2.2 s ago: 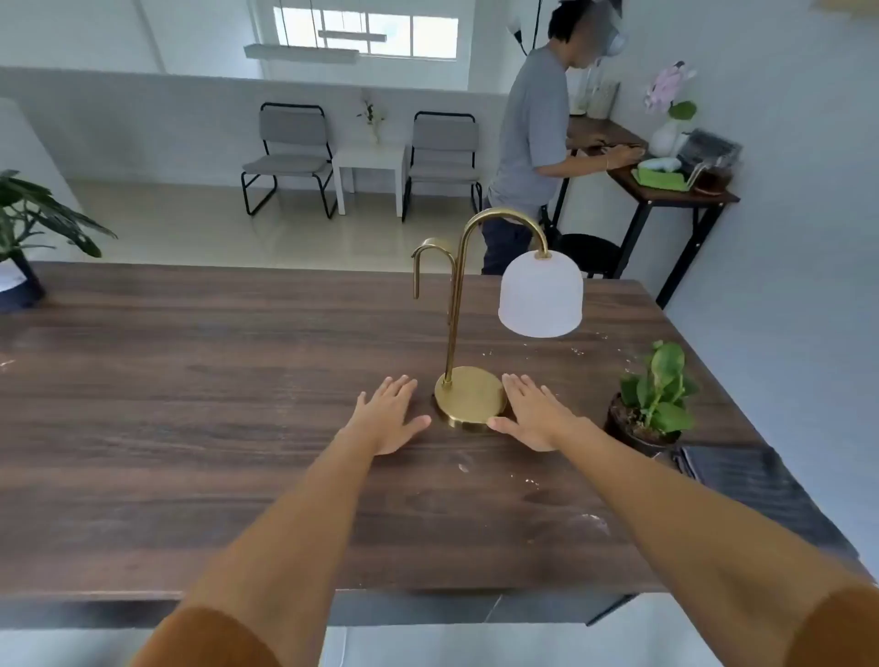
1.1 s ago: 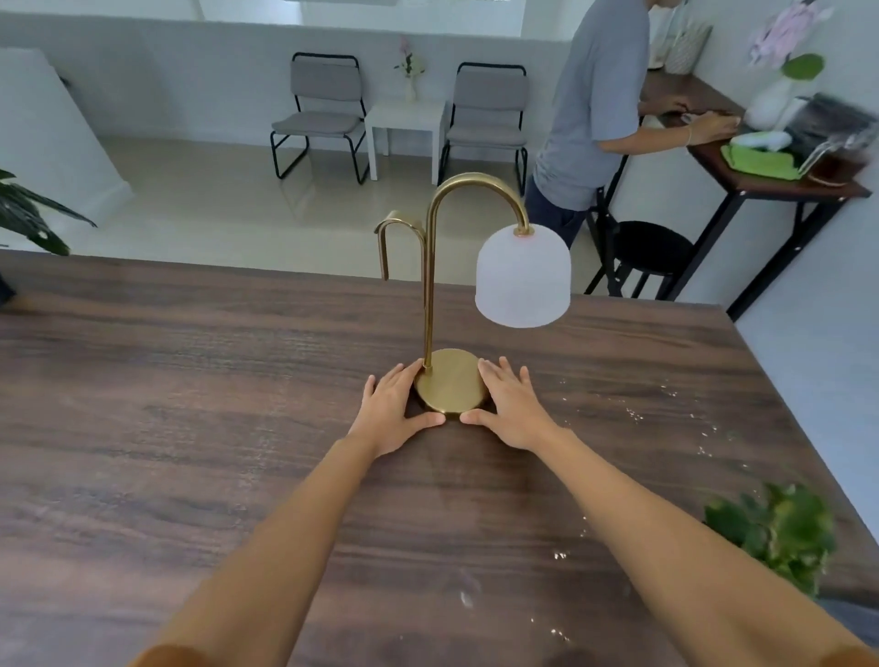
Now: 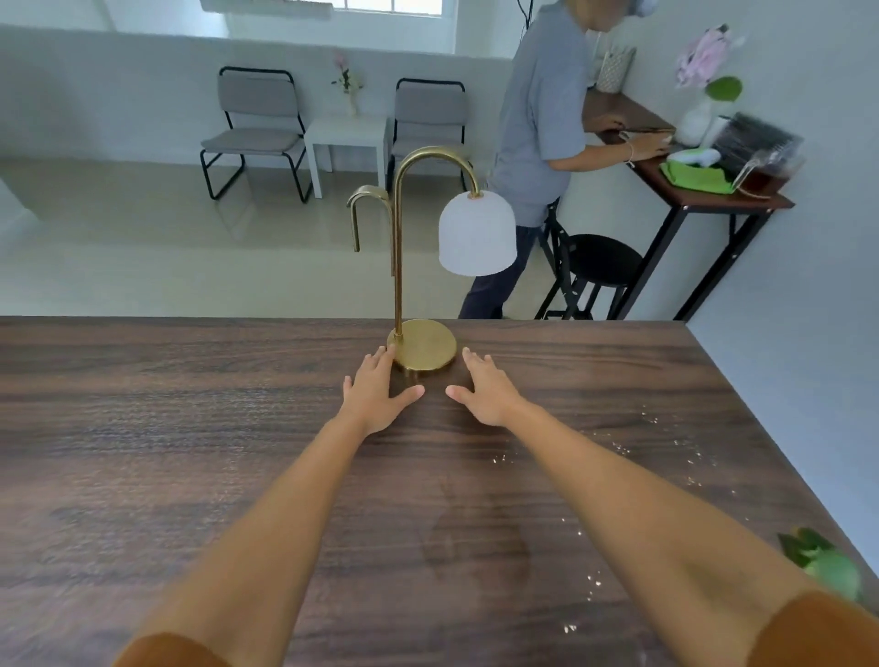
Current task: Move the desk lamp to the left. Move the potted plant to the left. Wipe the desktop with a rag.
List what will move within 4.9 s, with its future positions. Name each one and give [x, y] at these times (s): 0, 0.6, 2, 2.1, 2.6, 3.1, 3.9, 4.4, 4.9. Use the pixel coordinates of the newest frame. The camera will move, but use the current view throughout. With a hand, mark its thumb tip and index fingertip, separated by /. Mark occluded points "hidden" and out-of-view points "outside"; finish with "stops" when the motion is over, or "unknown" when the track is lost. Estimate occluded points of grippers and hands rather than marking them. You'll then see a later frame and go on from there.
small green plant in black pot: [821, 571] [821, 571] [572, 336] [556, 325] [530, 312] stops
dark gray folded rag: outside outside outside outside outside outside [828, 611] outside outside
left hand: [421, 385]/[391, 342] [662, 607]/[599, 489] [575, 367]/[546, 325] [555, 353]/[530, 317] [522, 339]/[499, 304] [502, 411]/[472, 364] outside outside outside
right hand: [451, 387]/[470, 346] [816, 565]/[803, 432] [583, 375]/[594, 329] [567, 361]/[577, 318] [538, 345]/[553, 308] [652, 420]/[661, 371] [769, 577]/[785, 533] outside outside/[809, 617]

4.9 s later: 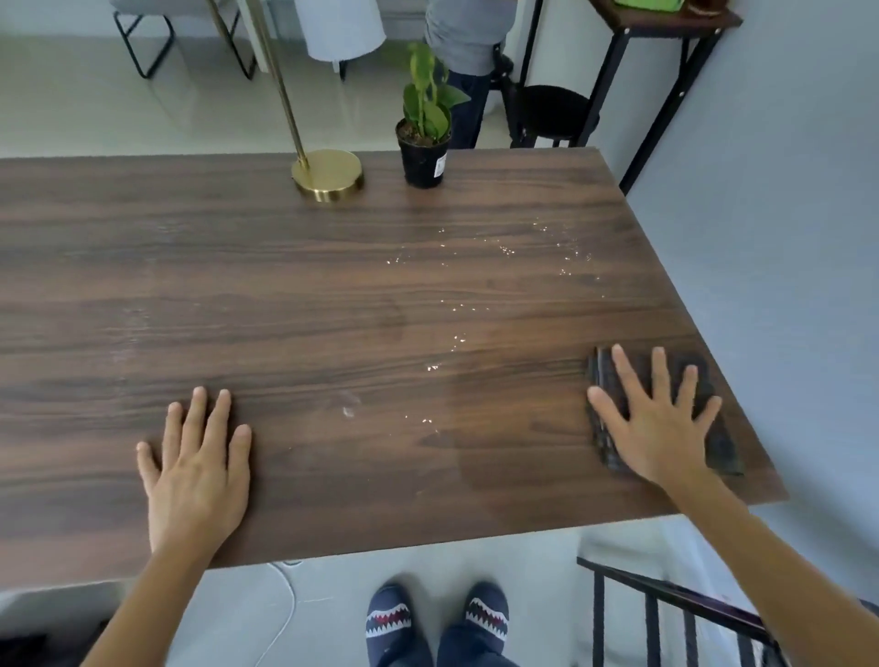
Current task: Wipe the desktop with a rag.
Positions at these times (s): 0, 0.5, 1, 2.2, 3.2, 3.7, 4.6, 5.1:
dark gray folded rag: [662, 410] [509, 465] [355, 456] [293, 500] [648, 405] [653, 375] [514, 216] [572, 174]
left hand: [240, 428]/[223, 396] [163, 459]/[151, 426] [156, 459]/[152, 423] [131, 458]/[121, 426] [235, 405]/[217, 368] [340, 354]/[297, 328] stops
right hand: [597, 386]/[622, 349] [453, 486]/[451, 428] [291, 491]/[291, 434] [220, 543]/[220, 482] [596, 354]/[638, 342] [595, 348]/[651, 322] [469, 211]/[488, 186] [538, 158]/[558, 146]

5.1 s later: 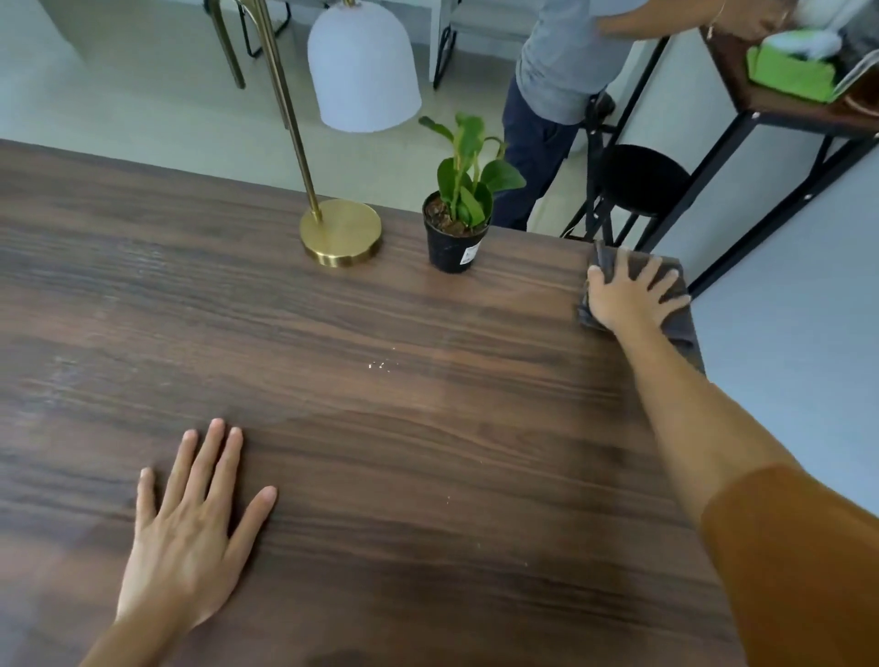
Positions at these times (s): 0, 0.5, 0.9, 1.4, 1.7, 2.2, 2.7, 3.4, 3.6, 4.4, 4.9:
dark gray folded rag: [636, 293] [664, 329] [511, 452] [399, 372] [532, 440] [367, 470] [245, 500] [280, 413] [234, 373] outside [481, 543]
left hand: [266, 495]/[235, 436] [267, 490]/[238, 437] [264, 496]/[235, 433] [131, 506]/[101, 453] [134, 503]/[103, 450] [53, 517]/[46, 459] outside outside outside outside [193, 537]/[191, 482]
right hand: [596, 264]/[626, 251] [619, 304]/[639, 279] [463, 457]/[459, 403] [344, 358]/[366, 316] [481, 418]/[498, 371] [323, 478]/[314, 424] [195, 527]/[180, 473] [237, 413]/[234, 365] [168, 369]/[189, 323] outside [416, 524]/[442, 464]

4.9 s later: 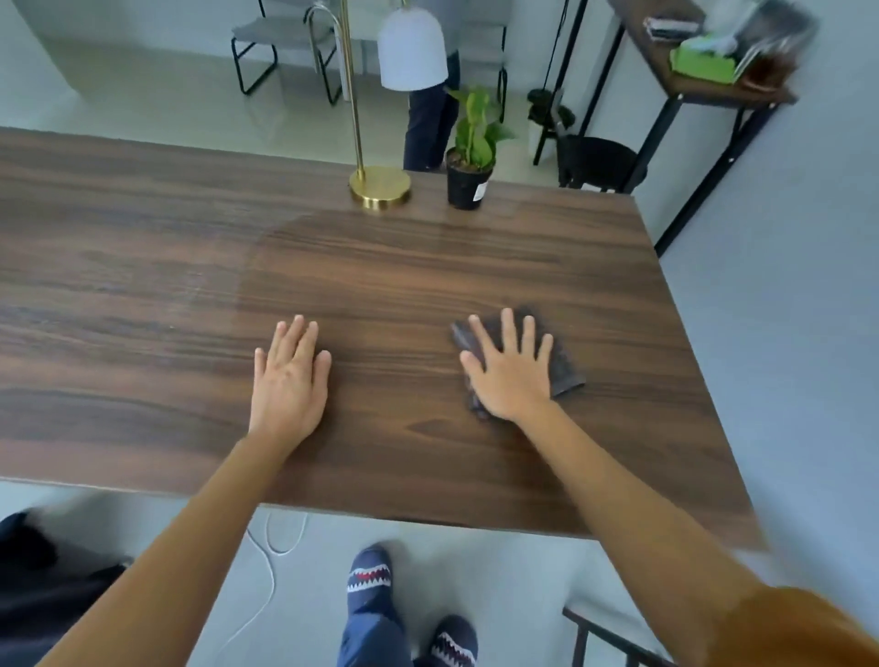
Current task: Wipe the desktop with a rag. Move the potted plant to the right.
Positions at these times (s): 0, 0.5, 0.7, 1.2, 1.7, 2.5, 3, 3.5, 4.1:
dark gray folded rag: [515, 363] [614, 319] [476, 287] [544, 239] [621, 208] [540, 281] [644, 373] [674, 499] [688, 478]
left hand: [322, 356]/[313, 327] [378, 310]/[357, 282] [377, 309]/[358, 280] [403, 263]/[378, 240] [404, 264]/[379, 239] [358, 290]/[347, 262] [342, 353]/[315, 328] [342, 356]/[314, 326] [344, 333]/[324, 303]
right hand: [469, 351]/[481, 319] [571, 285]/[605, 277] [439, 280]/[448, 258] [516, 230]/[524, 212] [602, 197]/[610, 190] [501, 270]/[525, 251] [599, 337]/[636, 326] [630, 459]/[641, 422] [619, 354]/[642, 325]

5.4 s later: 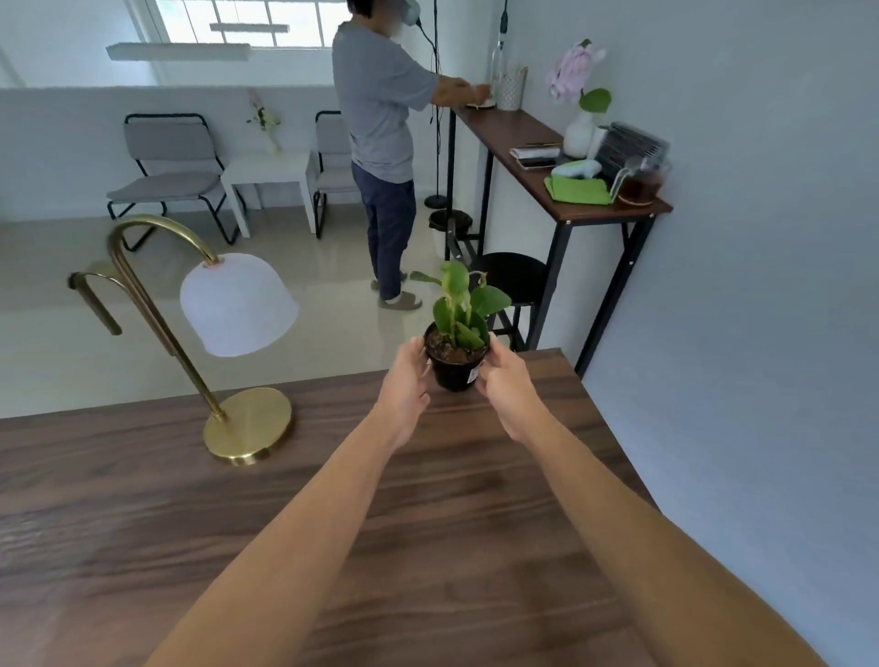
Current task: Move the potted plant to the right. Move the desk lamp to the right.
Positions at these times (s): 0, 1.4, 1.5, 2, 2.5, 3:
brass desk lamp with white shade: [168, 337] [168, 337] [168, 337] [201, 327] [270, 316] [323, 323]
small green plant in black pot: [457, 334] [549, 345] stops
left hand: [416, 344]/[432, 334] [148, 449]/[177, 435] [159, 440]/[181, 435] [196, 417]/[220, 409] [264, 412]/[259, 402] [311, 434]/[295, 391]
right hand: [480, 366]/[465, 329] [269, 452]/[302, 411] [257, 455]/[296, 403] [255, 450]/[299, 387] [310, 450]/[343, 368] [345, 439]/[371, 376]

